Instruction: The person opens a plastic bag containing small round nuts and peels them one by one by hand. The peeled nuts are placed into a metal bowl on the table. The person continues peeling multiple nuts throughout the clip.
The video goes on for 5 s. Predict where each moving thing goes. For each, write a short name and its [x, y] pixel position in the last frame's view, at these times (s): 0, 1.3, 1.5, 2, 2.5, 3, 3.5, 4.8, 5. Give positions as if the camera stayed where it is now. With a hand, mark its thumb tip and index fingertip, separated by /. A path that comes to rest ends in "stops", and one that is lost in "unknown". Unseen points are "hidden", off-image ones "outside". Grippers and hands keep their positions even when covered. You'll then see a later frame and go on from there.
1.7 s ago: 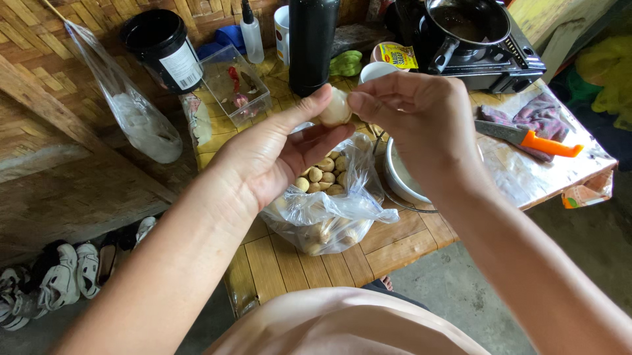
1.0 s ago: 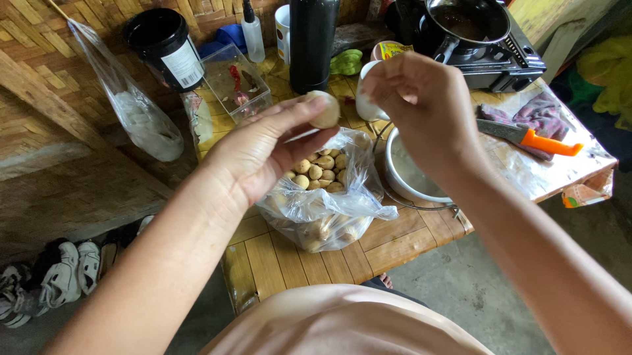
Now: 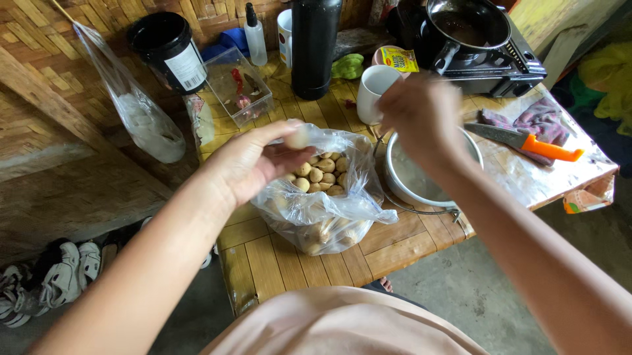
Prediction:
small round pale nut: [298, 136] [324, 147] [324, 139] [320, 143] [325, 140] [332, 138] [331, 128] [317, 126] [318, 131]
left hand: [293, 124]/[300, 130] [324, 148]/[323, 138] [324, 146]/[324, 128] [319, 138]/[323, 135] [324, 136]/[325, 132] [332, 133]/[336, 128] [321, 121]/[326, 124] [308, 124]/[310, 117] [312, 129]/[314, 118]
right hand: [391, 106]/[385, 109] [358, 151]/[360, 148] [351, 136]/[345, 129] [334, 136]/[331, 128] [338, 141]/[337, 131] [347, 133]/[349, 132] [369, 110]/[358, 122] [331, 124]/[329, 120] [335, 131]/[334, 122]

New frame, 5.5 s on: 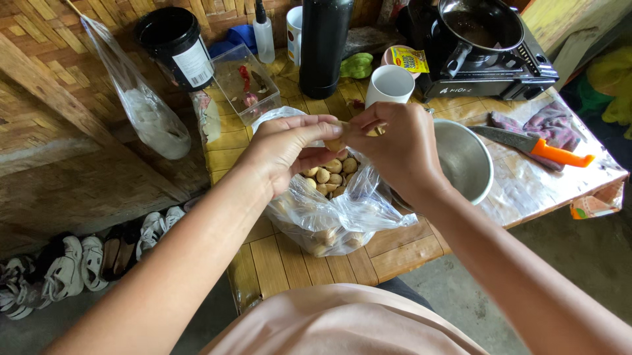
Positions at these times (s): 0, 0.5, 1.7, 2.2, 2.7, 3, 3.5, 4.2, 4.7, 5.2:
small round pale nut: [336, 137] [337, 131] [318, 106] [322, 110] [330, 111] [333, 104] [335, 105] [338, 114] [329, 116] [323, 112]
left hand: [333, 130]/[335, 125] [331, 120]/[335, 123] [311, 102]/[317, 94] [313, 107]/[311, 98] [322, 114]/[319, 102] [320, 103]/[320, 95] [325, 107]/[322, 90] [333, 97]/[337, 97] [321, 110]/[325, 98] [315, 109]/[311, 104]
right hand: [350, 137]/[357, 129] [362, 120]/[357, 124] [374, 112]/[368, 119] [350, 116]/[348, 111] [347, 110]/[351, 100] [360, 100]/[356, 100] [356, 99]/[357, 89] [372, 100]/[363, 108] [358, 135]/[345, 119] [344, 122]/[345, 110]

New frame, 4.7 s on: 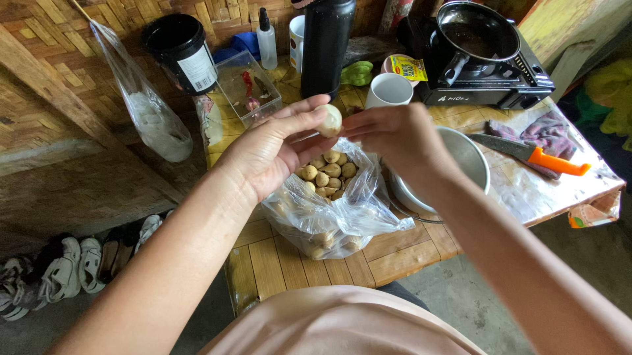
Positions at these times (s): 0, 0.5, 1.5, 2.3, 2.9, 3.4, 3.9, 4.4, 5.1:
small round pale nut: [329, 119] [323, 115] [331, 107] [334, 120] [323, 115] [322, 118] [332, 117] [330, 115] [321, 109]
left hand: [321, 113]/[325, 102] [315, 112]/[312, 107] [323, 97]/[328, 99] [335, 117]/[344, 113] [330, 125]/[326, 93] [327, 130]/[332, 97] [337, 131]/[340, 100] [331, 109]/[333, 102] [308, 99]/[318, 101]
right hand: [357, 138]/[345, 123] [344, 125]/[344, 114] [358, 104]/[354, 103] [370, 95]/[363, 101] [350, 119]/[345, 114] [347, 118]/[341, 117] [356, 115]/[354, 117] [373, 98]/[359, 107] [335, 155]/[327, 143]

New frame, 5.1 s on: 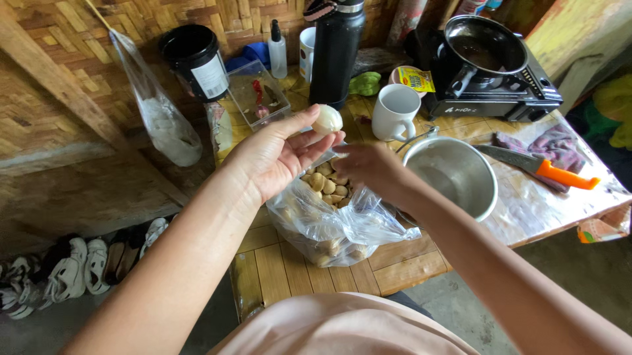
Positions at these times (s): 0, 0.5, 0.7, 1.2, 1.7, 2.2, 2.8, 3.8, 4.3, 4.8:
small round pale nut: [327, 119] [330, 112] [334, 113] [332, 117] [322, 119] [326, 117] [328, 118] [324, 129] [324, 137] [332, 138]
left hand: [314, 110]/[324, 112] [315, 111]/[326, 96] [320, 113]/[332, 100] [325, 115]/[328, 103] [316, 112]/[317, 108] [313, 107]/[317, 108] [328, 121]/[324, 109] [327, 120]/[331, 116] [335, 145]/[340, 129] [327, 128]/[333, 132]
right hand: [339, 164]/[332, 152] [350, 111]/[343, 104] [354, 113]/[352, 104] [351, 119]/[341, 131] [333, 135]/[337, 132] [342, 121]/[341, 113] [344, 125]/[348, 123] [343, 125]/[338, 132] [346, 116]/[341, 130] [353, 128]/[344, 110]

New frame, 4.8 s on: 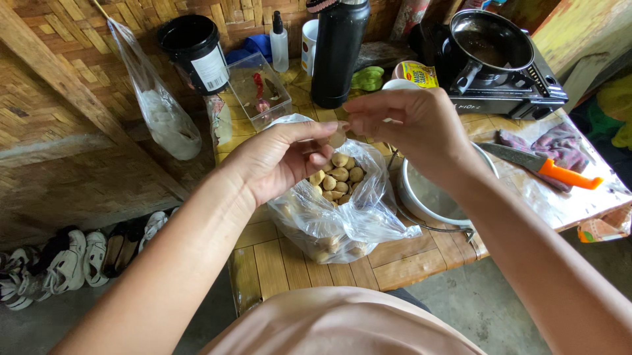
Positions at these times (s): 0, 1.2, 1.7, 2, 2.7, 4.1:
small round pale nut: [335, 134] [334, 129] [335, 112] [344, 115] [345, 135] [342, 139]
left hand: [330, 124]/[335, 128] [334, 114]/[341, 115] [346, 113]/[345, 93] [346, 105]/[348, 95] [350, 114]/[352, 121] [342, 114]/[352, 132]
right hand: [356, 124]/[347, 106] [354, 117]/[352, 107] [365, 110]/[353, 115] [368, 108]/[356, 113] [361, 124]/[354, 116] [356, 123]/[350, 127]

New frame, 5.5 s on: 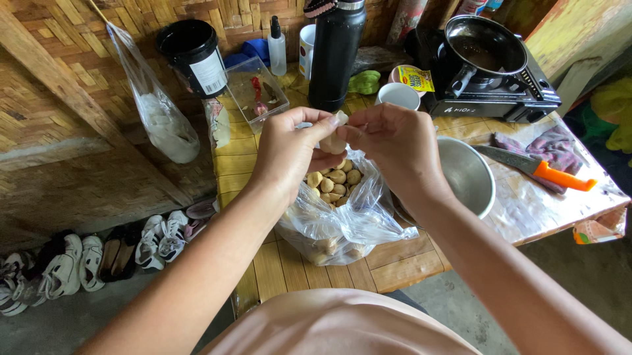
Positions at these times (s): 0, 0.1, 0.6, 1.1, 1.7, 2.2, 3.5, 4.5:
small round pale nut: [333, 138] [333, 139] [326, 139] [321, 148] [321, 152] [312, 160] [351, 161] [385, 184]
left hand: [335, 118]/[338, 125] [334, 117]/[335, 127] [320, 114]/[329, 134] [310, 124]/[319, 135] [311, 129]/[322, 141] [306, 139]/[313, 148] [356, 163]/[353, 151] [289, 167]/[295, 163]
right hand: [345, 133]/[350, 124] [343, 132]/[349, 123] [344, 124]/[345, 127] [357, 128]/[362, 130] [343, 126]/[338, 127] [352, 180]/[342, 169] [371, 164]/[376, 163] [396, 179]/[404, 172]

